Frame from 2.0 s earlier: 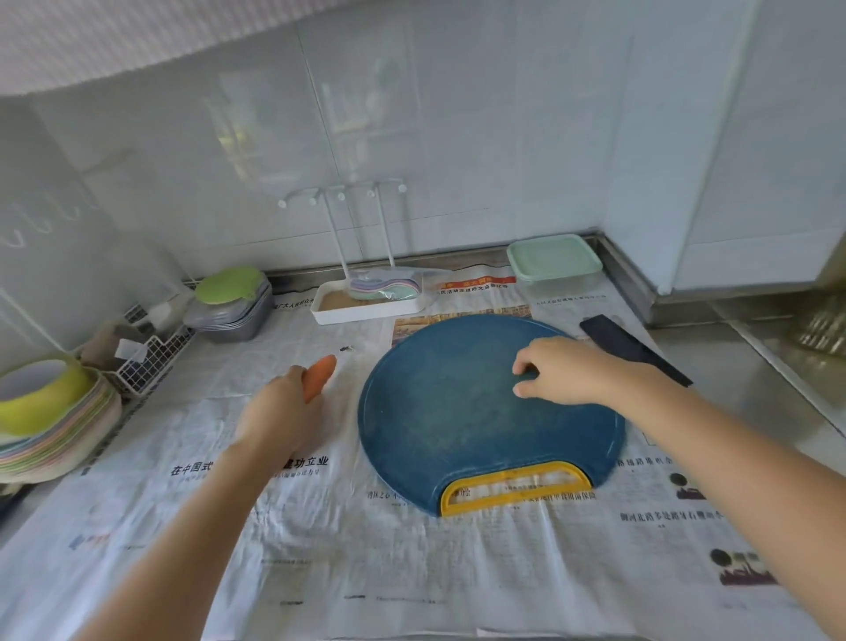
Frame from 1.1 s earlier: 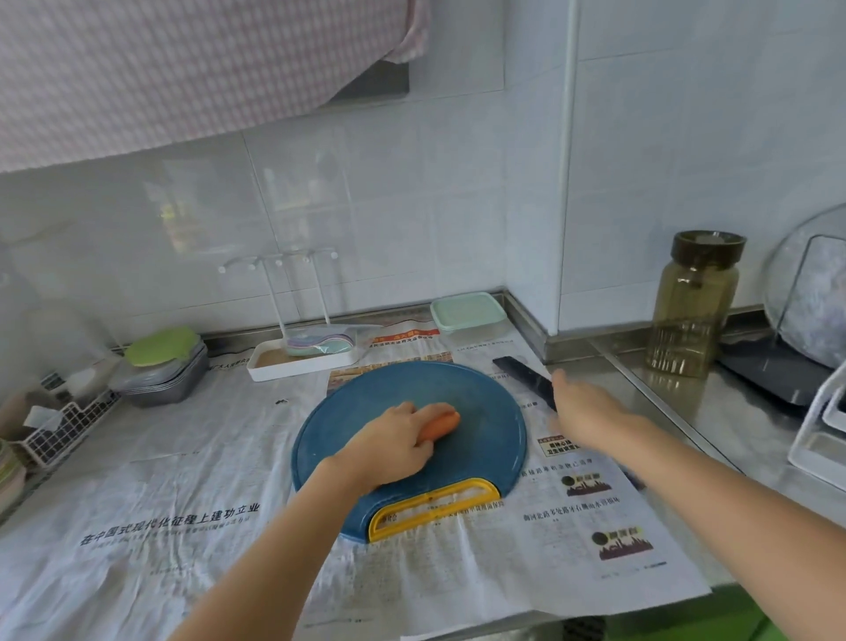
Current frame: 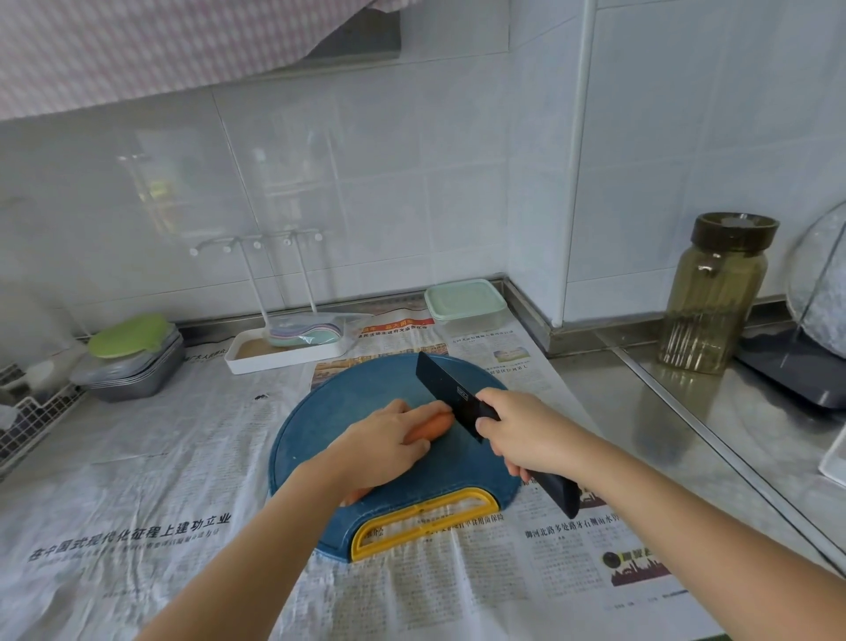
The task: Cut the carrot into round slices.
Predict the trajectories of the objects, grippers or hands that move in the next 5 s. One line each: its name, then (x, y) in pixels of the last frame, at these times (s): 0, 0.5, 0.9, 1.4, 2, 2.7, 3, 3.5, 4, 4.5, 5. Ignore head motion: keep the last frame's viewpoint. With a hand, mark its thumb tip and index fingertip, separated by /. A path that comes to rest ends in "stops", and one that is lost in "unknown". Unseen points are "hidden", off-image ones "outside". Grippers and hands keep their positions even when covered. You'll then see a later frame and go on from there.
black kitchen knife: (489, 427) (492, 428) (495, 428) (482, 443) (498, 440) (487, 444) (478, 453) (491, 443) (491, 448) (481, 453) (483, 453)
right hand: (479, 416)/(467, 400) (481, 415)/(478, 419) (480, 419)/(483, 426) (472, 437)/(476, 442) (485, 428)/(490, 437) (479, 437)/(478, 441) (471, 449)/(474, 453) (484, 435)/(482, 441) (482, 441)/(479, 442) (477, 451)/(470, 447) (480, 450)/(473, 450)

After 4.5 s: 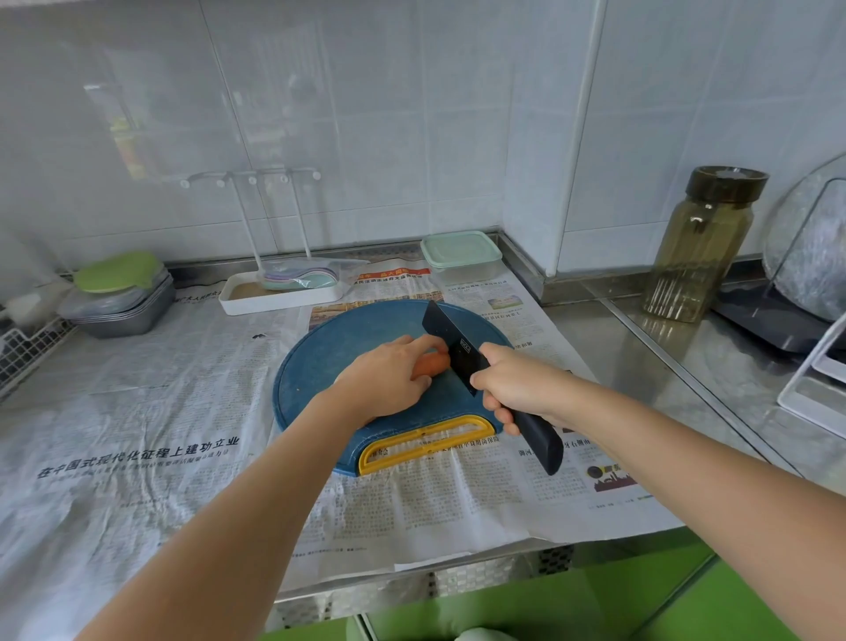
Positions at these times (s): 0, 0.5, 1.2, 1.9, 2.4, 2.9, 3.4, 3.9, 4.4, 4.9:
right hand: (477, 381)/(470, 378) (479, 381)/(472, 380) (481, 367)/(470, 365) (471, 378)/(462, 362) (465, 382)/(457, 370) (482, 368)/(478, 369) (475, 368)/(473, 371) (475, 363)/(472, 365) (479, 372)/(480, 367) (469, 376)/(468, 363)

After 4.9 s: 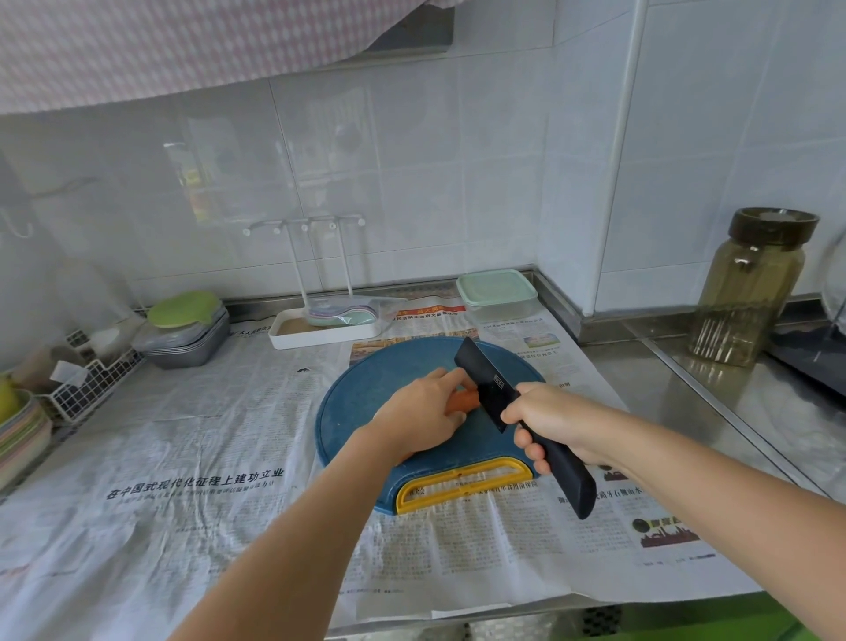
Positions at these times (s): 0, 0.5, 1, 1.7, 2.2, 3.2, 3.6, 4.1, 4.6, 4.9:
black kitchen knife: (517, 416) (512, 412) (501, 418) (516, 418) (520, 413) (513, 417) (507, 416) (500, 410) (483, 415) (486, 412)
left hand: (465, 409)/(477, 383) (465, 410)/(474, 382) (465, 410)/(473, 380) (465, 405)/(472, 380) (463, 405)/(468, 380) (463, 404)/(473, 381) (463, 403)/(472, 379) (462, 399)/(468, 375) (459, 390)/(463, 376) (460, 393)/(463, 373)
right hand: (506, 418)/(505, 405) (501, 413)/(502, 416) (493, 423)/(488, 422) (506, 422)/(504, 415) (509, 406)/(510, 402) (502, 413)/(499, 395) (495, 419)/(492, 409) (491, 416)/(488, 421) (486, 421)/(477, 409) (487, 415)/(479, 401)

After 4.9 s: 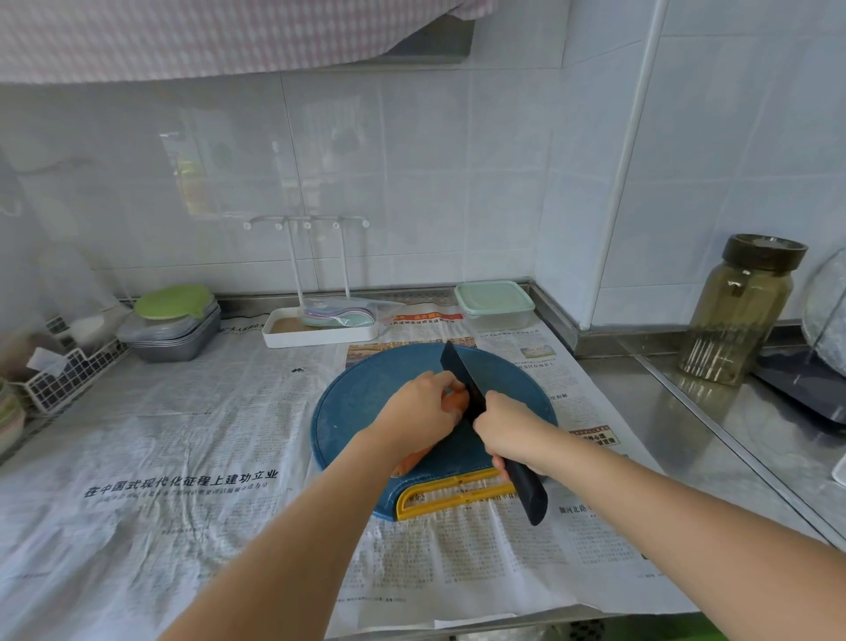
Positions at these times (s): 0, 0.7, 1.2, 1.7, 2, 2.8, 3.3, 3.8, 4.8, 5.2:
black kitchen knife: (486, 419) (524, 414) (517, 419) (514, 416) (512, 417) (512, 418) (511, 420) (504, 424) (487, 430) (499, 432)
right hand: (488, 422)/(479, 407) (516, 416)/(521, 418) (507, 420)/(508, 426) (505, 420)/(499, 414) (502, 421)/(497, 408) (504, 418)/(501, 393) (502, 424)/(503, 435) (503, 431)/(497, 432) (486, 434)/(485, 434) (492, 433)/(497, 421)

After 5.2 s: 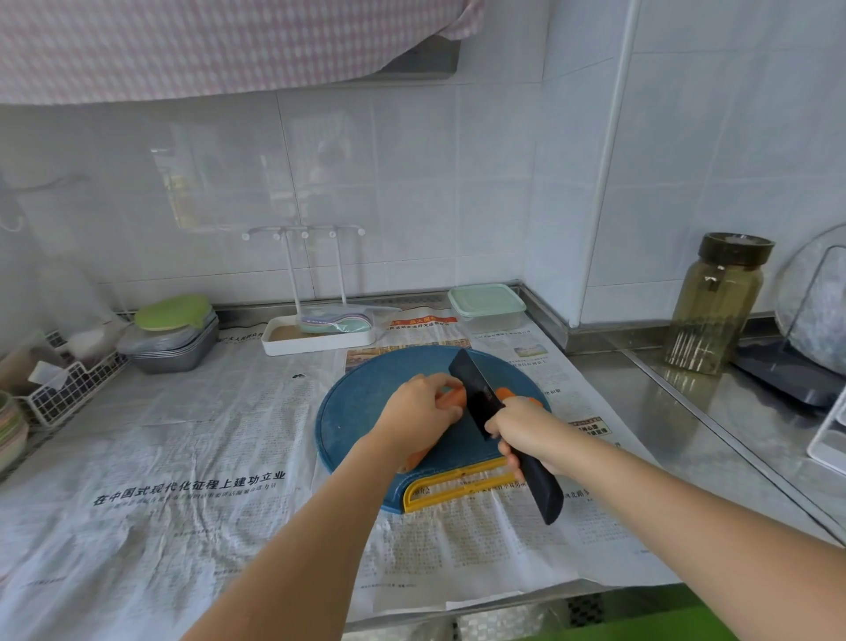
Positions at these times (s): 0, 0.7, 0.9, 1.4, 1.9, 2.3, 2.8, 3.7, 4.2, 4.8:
black kitchen knife: (498, 426) (509, 414) (506, 413) (500, 417) (493, 419) (485, 420) (479, 423) (498, 407) (499, 410) (495, 416)
right hand: (492, 426)/(495, 416) (498, 414)/(500, 415) (493, 414)/(499, 430) (494, 424)/(495, 435) (488, 427)/(485, 438) (483, 422)/(480, 429) (481, 424)/(482, 417) (492, 417)/(493, 424) (495, 417)/(494, 428) (491, 423)/(487, 432)

